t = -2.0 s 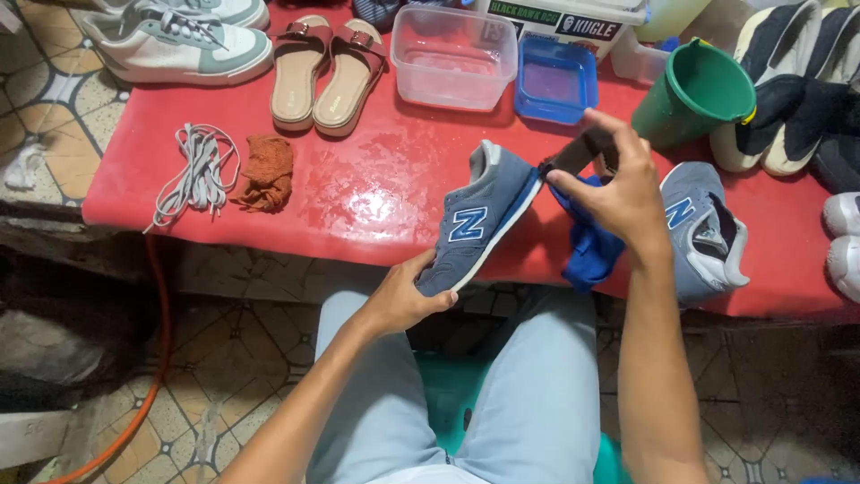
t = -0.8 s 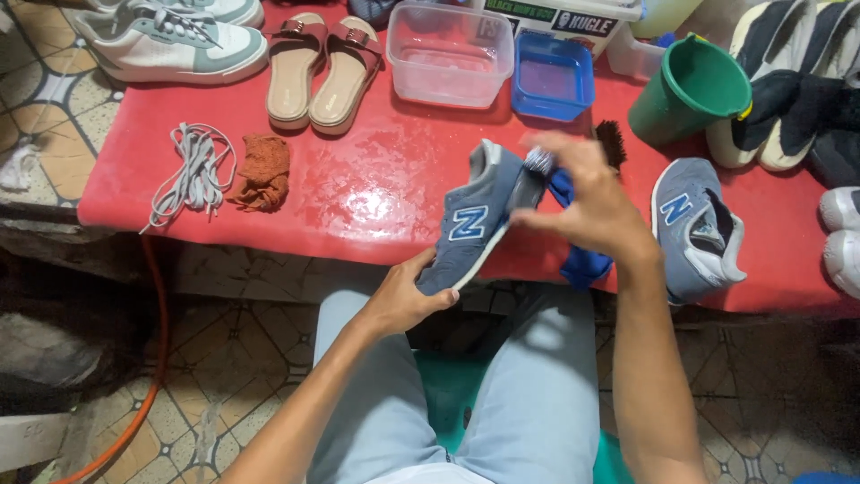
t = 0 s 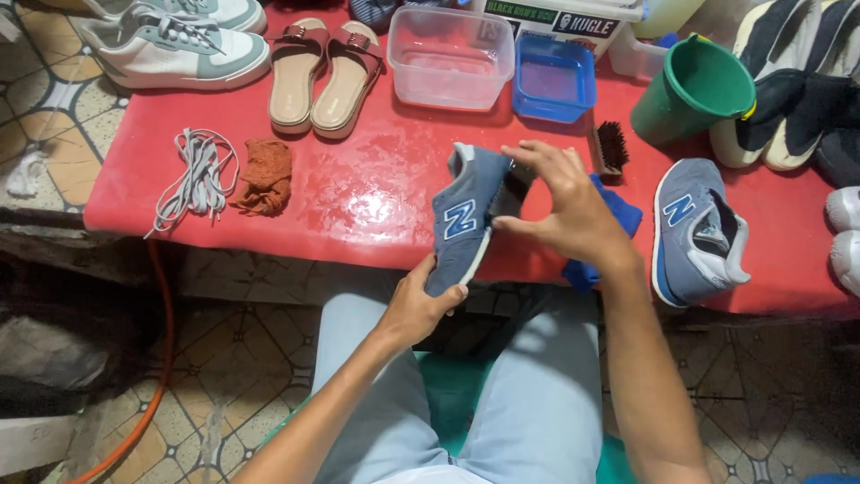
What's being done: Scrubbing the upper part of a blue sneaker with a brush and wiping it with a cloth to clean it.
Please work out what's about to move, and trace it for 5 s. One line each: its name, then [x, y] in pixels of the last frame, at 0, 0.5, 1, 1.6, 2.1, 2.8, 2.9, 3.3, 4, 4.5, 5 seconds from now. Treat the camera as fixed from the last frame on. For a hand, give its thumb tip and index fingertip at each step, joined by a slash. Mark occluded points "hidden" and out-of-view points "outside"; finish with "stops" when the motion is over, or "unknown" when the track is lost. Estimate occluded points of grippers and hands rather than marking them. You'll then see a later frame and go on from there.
blue sneaker with N logo: [464, 218] [461, 216] [459, 216] [466, 213] [470, 219] [465, 211] [458, 212] [464, 185] [466, 238] [473, 248] [468, 278]
dark scrubbing brush: [511, 191] [508, 199] [498, 203] [519, 180] [552, 163] [510, 192] [500, 204] [552, 162] [506, 186] [498, 192] [495, 187]
left hand: [469, 286]/[453, 279] [466, 281]/[455, 281] [467, 280]/[453, 279] [460, 279]/[453, 276] [461, 287]/[453, 278] [464, 279]/[452, 279] [465, 281]/[451, 280] [413, 251]/[416, 218] [434, 139]/[441, 147] [500, 292]/[429, 214] [447, 285]/[450, 233]
right hand: [497, 230]/[500, 151] [491, 241]/[494, 164] [484, 250]/[479, 181] [498, 219]/[513, 141] [533, 200]/[554, 128] [496, 231]/[503, 155] [484, 244]/[485, 170] [535, 182]/[563, 120] [495, 218]/[505, 149] [485, 213]/[493, 158] [482, 210]/[498, 150]

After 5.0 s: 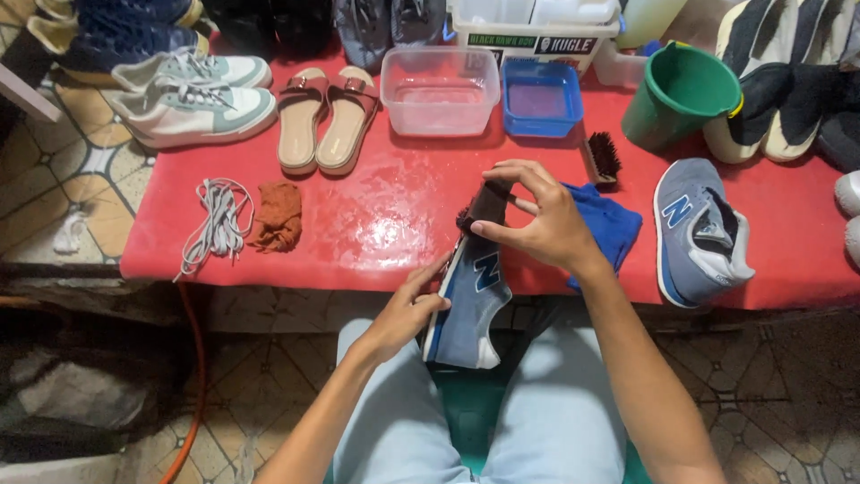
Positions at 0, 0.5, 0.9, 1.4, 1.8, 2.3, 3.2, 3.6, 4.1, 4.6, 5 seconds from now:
dark scrubbing brush: [485, 208] [493, 211] [507, 183] [504, 186] [493, 199] [523, 176] [538, 168] [526, 174] [507, 184] [488, 207] [500, 187]
left hand: [450, 304]/[451, 253] [450, 302]/[455, 262] [449, 297]/[457, 261] [457, 291]/[462, 248] [455, 289]/[459, 251] [456, 293]/[462, 251] [454, 293]/[460, 252] [455, 297]/[463, 254] [459, 288]/[462, 250] stops
right hand: [474, 231]/[484, 174] [481, 240]/[480, 196] [485, 208]/[500, 170] [482, 208]/[495, 172] [478, 228]/[483, 191] [509, 194]/[523, 161] [522, 183]/[541, 150] [510, 191]/[528, 158] [489, 216]/[497, 182] [476, 245]/[475, 207] [479, 221]/[486, 186]

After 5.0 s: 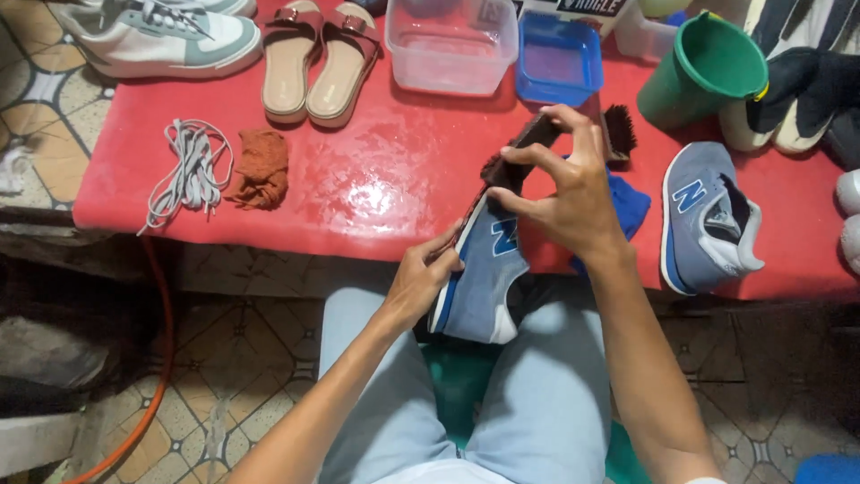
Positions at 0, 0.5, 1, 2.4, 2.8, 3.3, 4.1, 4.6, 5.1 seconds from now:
dark scrubbing brush: [520, 153] [505, 162] [560, 134] [495, 194] [498, 181] [509, 175] [544, 141] [514, 162] [499, 179]
right hand: [493, 190]/[506, 151] [481, 204]/[489, 165] [530, 153]/[551, 112] [476, 243]/[474, 205] [480, 225]/[478, 186] [497, 229]/[496, 184] [526, 157]/[543, 122] [491, 203]/[496, 165] [481, 224]/[487, 187]

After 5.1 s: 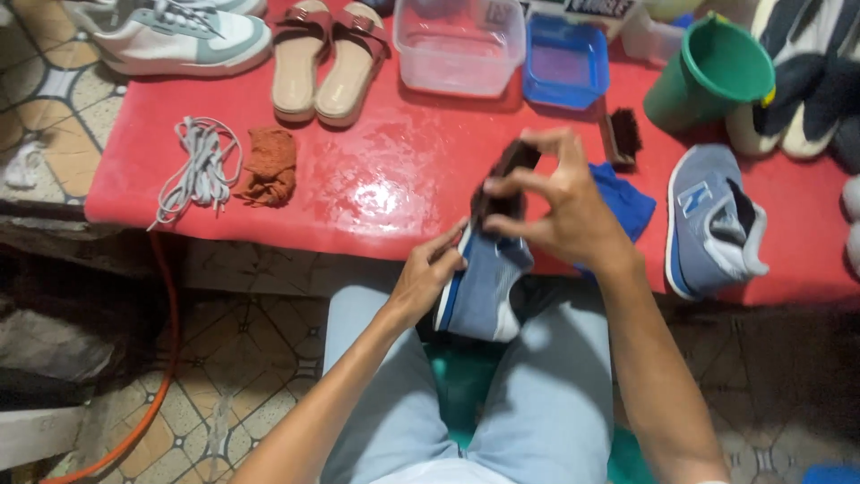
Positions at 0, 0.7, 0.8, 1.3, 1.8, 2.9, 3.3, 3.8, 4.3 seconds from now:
blue sneaker with N logo: [485, 266] [483, 245] [489, 234] [491, 229] [496, 225] [506, 221] [505, 224] [492, 221] [491, 222]
dark scrubbing brush: [505, 181] [503, 176] [521, 149] [524, 155] [514, 167] [523, 163] [520, 165] [510, 164] [523, 150]
crumpled orange cloth: [269, 168] [269, 168] [269, 168] [269, 168] [269, 168] [326, 146] [352, 172] [344, 176] [344, 176]
left hand: [464, 257]/[466, 220] [475, 256]/[462, 216] [465, 248]/[458, 218] [472, 256]/[458, 220] [482, 265]/[460, 219] [306, 167]/[320, 140] [418, 210]/[394, 173] [488, 264]/[452, 232] [483, 267]/[452, 235]
right hand: [487, 226]/[493, 190] [484, 219]/[486, 181] [492, 184]/[502, 156] [498, 191]/[506, 160] [497, 209]/[495, 177] [495, 213]/[501, 174] [496, 212]/[499, 172] [489, 208]/[492, 170] [499, 187]/[508, 151]

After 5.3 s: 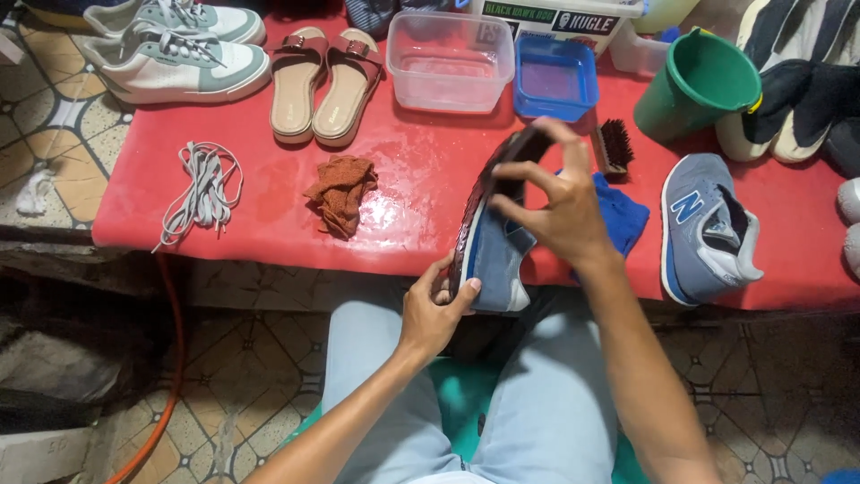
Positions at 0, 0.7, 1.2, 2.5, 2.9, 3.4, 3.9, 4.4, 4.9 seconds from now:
dark scrubbing brush: [519, 161] [501, 179] [496, 185] [500, 183] [510, 166] [491, 199] [483, 205] [521, 163] [523, 158]
left hand: [477, 281]/[454, 253] [476, 282]/[453, 254] [473, 283]/[451, 253] [471, 282]/[450, 254] [471, 281]/[450, 254] [472, 281]/[451, 253] [471, 280]/[450, 252] [476, 293]/[452, 264] [495, 249]/[458, 238]
right hand: [491, 197]/[496, 168] [476, 223]/[481, 187] [475, 231]/[472, 200] [476, 225]/[478, 196] [479, 213]/[481, 182] [473, 233]/[471, 202] [470, 252]/[464, 218] [505, 202]/[511, 161] [498, 196]/[513, 152]

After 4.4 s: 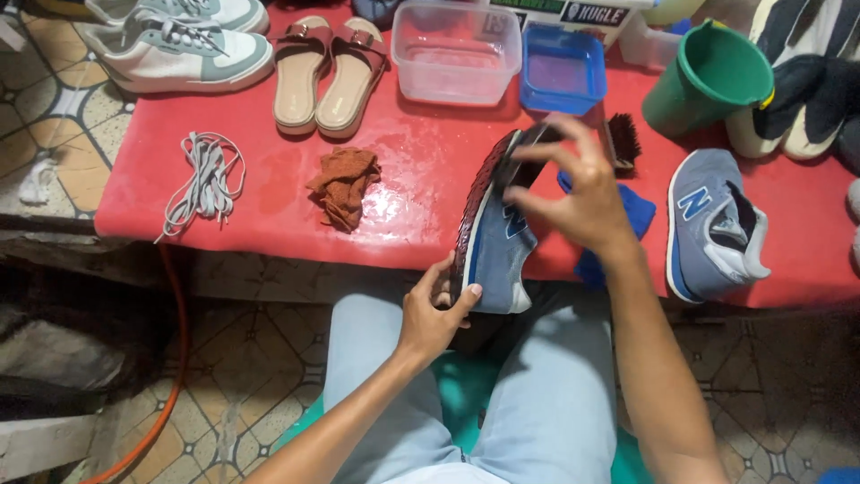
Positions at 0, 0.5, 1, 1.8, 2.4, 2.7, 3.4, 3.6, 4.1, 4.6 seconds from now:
blue sneaker with N logo: [496, 230] [504, 230] [498, 247] stops
dark scrubbing brush: [527, 156] [529, 152] [554, 139] [527, 154] [540, 150] [537, 151] [547, 147] [543, 153] [550, 150] [540, 150]
left hand: [478, 288]/[455, 258] [498, 243]/[461, 232] [477, 266]/[457, 242] stops
right hand: [509, 196]/[517, 154] [502, 190]/[518, 145] [523, 165]/[547, 127] [505, 194]/[521, 147] [521, 168]/[538, 133] [521, 185]/[535, 139] [526, 168]/[547, 125] [520, 177]/[545, 128] [523, 171]/[553, 126] [512, 177]/[533, 133]

